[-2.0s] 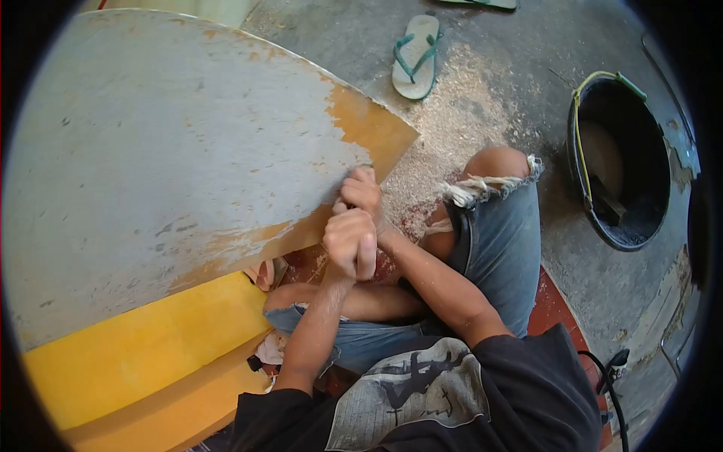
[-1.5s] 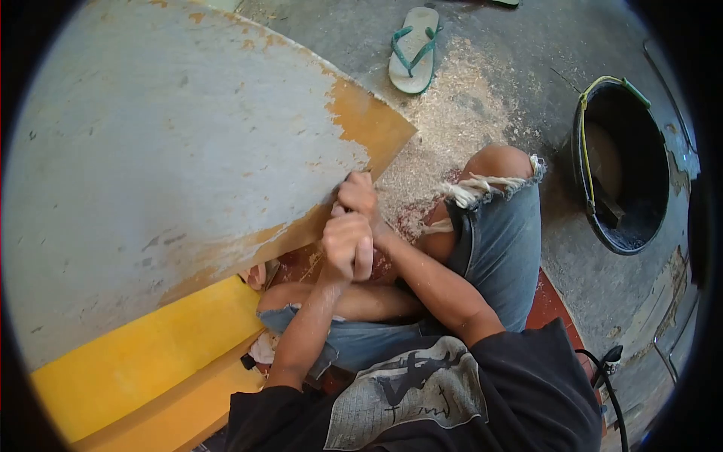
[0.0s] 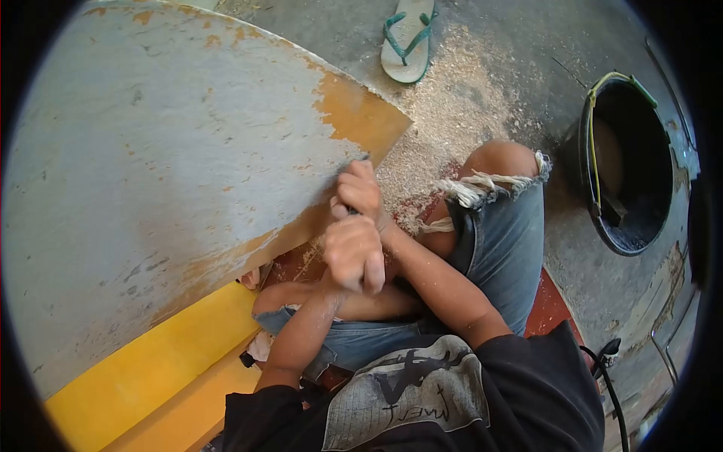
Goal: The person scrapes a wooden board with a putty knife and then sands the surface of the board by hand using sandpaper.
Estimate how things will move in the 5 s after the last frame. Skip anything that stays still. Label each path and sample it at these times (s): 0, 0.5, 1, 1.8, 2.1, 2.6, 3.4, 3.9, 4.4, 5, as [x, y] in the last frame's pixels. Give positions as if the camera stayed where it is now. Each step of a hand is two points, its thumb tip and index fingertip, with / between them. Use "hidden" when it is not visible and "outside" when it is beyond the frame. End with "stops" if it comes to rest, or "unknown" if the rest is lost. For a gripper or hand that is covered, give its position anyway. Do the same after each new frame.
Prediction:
putty knife with green handle: [355, 206] [352, 198] [311, 305] [356, 227] [360, 204] [360, 205] [357, 207] [369, 187] [357, 220] [338, 259]
left hand: [374, 244]/[369, 258] [375, 224]/[367, 240] [375, 360]/[352, 358] [345, 218]/[351, 220] [368, 206]/[355, 218] [360, 199]/[354, 217] [357, 200]/[353, 218] [369, 185]/[362, 205] [361, 215]/[350, 233] [358, 335]/[368, 301]
right hand: [331, 201]/[347, 202] [336, 195]/[350, 196] [379, 294]/[374, 264] [359, 240]/[351, 246] [363, 239]/[361, 229] [361, 242]/[364, 223] [361, 243]/[366, 224] [366, 224]/[369, 204] [361, 260]/[364, 240] [348, 290]/[338, 268]

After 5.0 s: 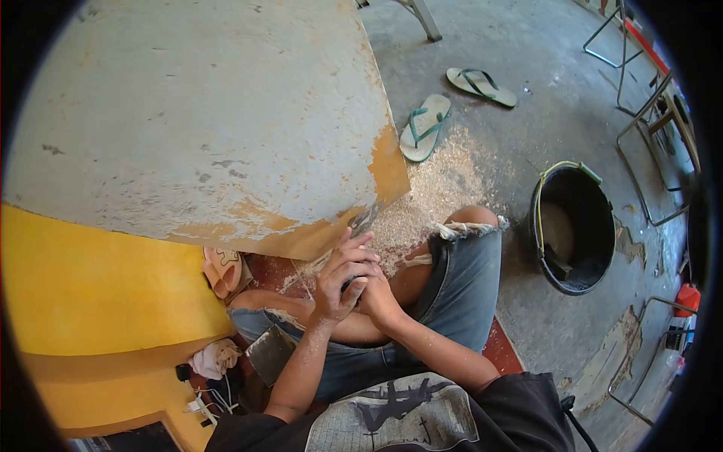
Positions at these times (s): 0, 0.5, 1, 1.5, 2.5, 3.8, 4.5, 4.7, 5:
putty knife with green handle: [357, 240] [335, 224] [344, 209] [355, 205] [363, 203] [379, 190] [389, 177] [391, 179] [397, 172]
left hand: [369, 281]/[372, 273] [350, 268]/[348, 276] [356, 265]/[355, 279] [364, 247]/[357, 267] [374, 237]/[372, 260] [388, 229]/[382, 256] [388, 202]/[382, 235] [400, 189]/[392, 226] [398, 169]/[390, 210]
right hand: [351, 273]/[344, 259] [326, 237]/[334, 229] [317, 217]/[328, 215] [328, 207]/[347, 215] [333, 211]/[346, 211] [342, 196]/[365, 195] [352, 189]/[375, 185] [356, 186]/[378, 184] [362, 182]/[382, 180]

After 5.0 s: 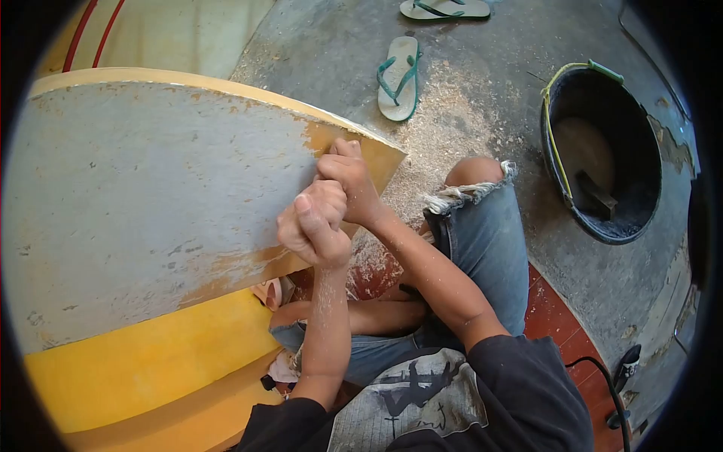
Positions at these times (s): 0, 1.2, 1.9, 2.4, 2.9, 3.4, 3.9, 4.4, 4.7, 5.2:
putty knife with green handle: [328, 179] [326, 235] [331, 240] [327, 245] [331, 244] [334, 247] [327, 255] [313, 263] [320, 257] [318, 262]
left hand: [298, 197]/[322, 234] [328, 247]/[341, 262] [342, 264]/[349, 273] [343, 278]/[352, 288] [347, 273]/[352, 285] [346, 266]/[353, 277] [339, 280]/[349, 294] [322, 296]/[334, 309] [323, 279]/[336, 294] [323, 288]/[335, 302]
right hand: [308, 197]/[329, 185] [322, 233]/[330, 231] [323, 251]/[331, 247] [322, 258]/[329, 251] [321, 261]/[330, 254] [324, 256]/[332, 250] [315, 261]/[324, 255] [303, 274]/[313, 268] [309, 265]/[318, 259] [306, 271]/[316, 265]

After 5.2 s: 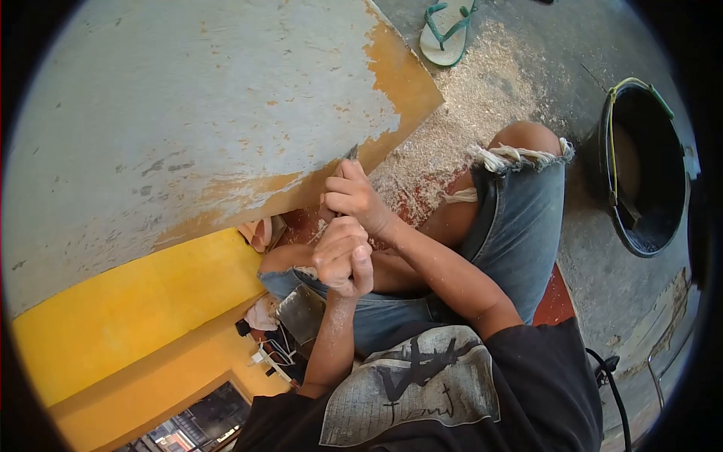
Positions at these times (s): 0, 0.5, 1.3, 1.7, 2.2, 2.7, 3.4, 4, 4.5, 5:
putty knife with green handle: [343, 201] [337, 206] [343, 200] [344, 197] [355, 187] [361, 182] [332, 211] stops
left hand: [358, 237]/[363, 255] [345, 247]/[353, 265] [349, 221]/[356, 244] [358, 235]/[365, 248] [367, 213]/[372, 236] [375, 194]/[377, 215] [346, 232]/[353, 246] [343, 245]/[351, 256] stops
right hand: [321, 210]/[336, 205] [315, 222]/[327, 215] [327, 210]/[339, 203] [323, 213]/[339, 205] [335, 193]/[349, 189] [344, 187]/[356, 183] [318, 225]/[326, 217] [321, 226]/[328, 220] [320, 226]/[331, 218] [322, 220]/[332, 214]

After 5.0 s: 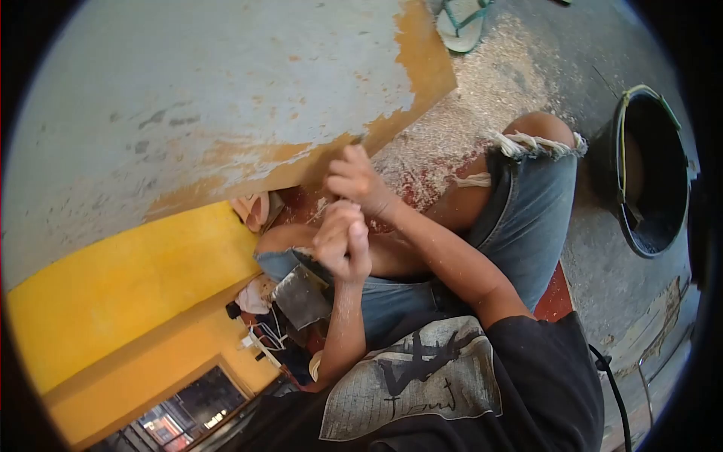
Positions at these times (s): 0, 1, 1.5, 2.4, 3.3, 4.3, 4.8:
putty knife with green handle: [345, 190] [347, 182] [350, 181] [340, 229] [300, 205] [301, 211] [311, 202]
left hand: [354, 219]/[362, 234] [357, 209]/[364, 228] [362, 210]/[367, 228] [345, 254]/[354, 266] [297, 252]/[310, 260] [307, 267]/[314, 269] [314, 244]/[324, 254]
right hand: [328, 196]/[339, 190] [329, 183]/[344, 180] [327, 192]/[341, 185] [351, 252]/[345, 236] [295, 204]/[307, 203] [289, 212]/[296, 210] [298, 208]/[306, 203]

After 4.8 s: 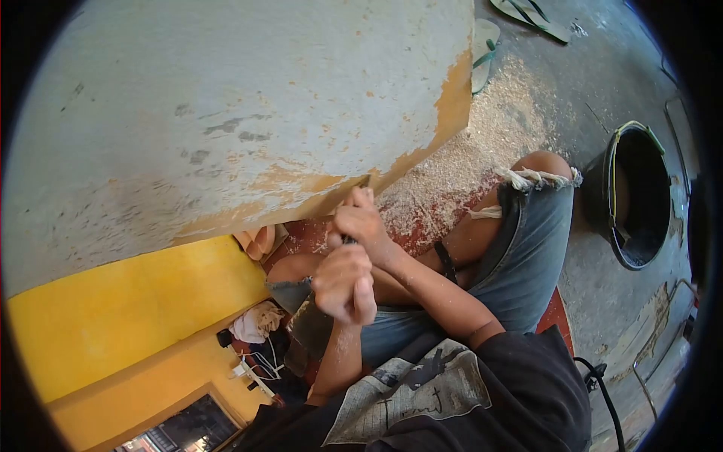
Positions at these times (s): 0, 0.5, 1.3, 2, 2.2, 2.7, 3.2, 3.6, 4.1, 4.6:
putty knife with green handle: [350, 234] [355, 232] [360, 231] [366, 225] [366, 228] [364, 231] [359, 235] [368, 220] [373, 218] [387, 207]
left hand: [367, 276]/[367, 286] [368, 280]/[366, 288] [377, 274]/[375, 284] [388, 255]/[381, 271] [394, 260]/[387, 275] [396, 258]/[387, 274] [393, 262]/[385, 278] [389, 243]/[382, 261] [400, 238]/[389, 257] [416, 217]/[399, 236]
right hand: [329, 239]/[337, 235] [330, 240]/[341, 237] [335, 232]/[346, 229] [341, 227]/[352, 224] [342, 228]/[352, 224] [341, 230]/[354, 226] [337, 230]/[351, 227] [342, 225]/[354, 222] [350, 223]/[364, 220] [371, 204]/[387, 206]

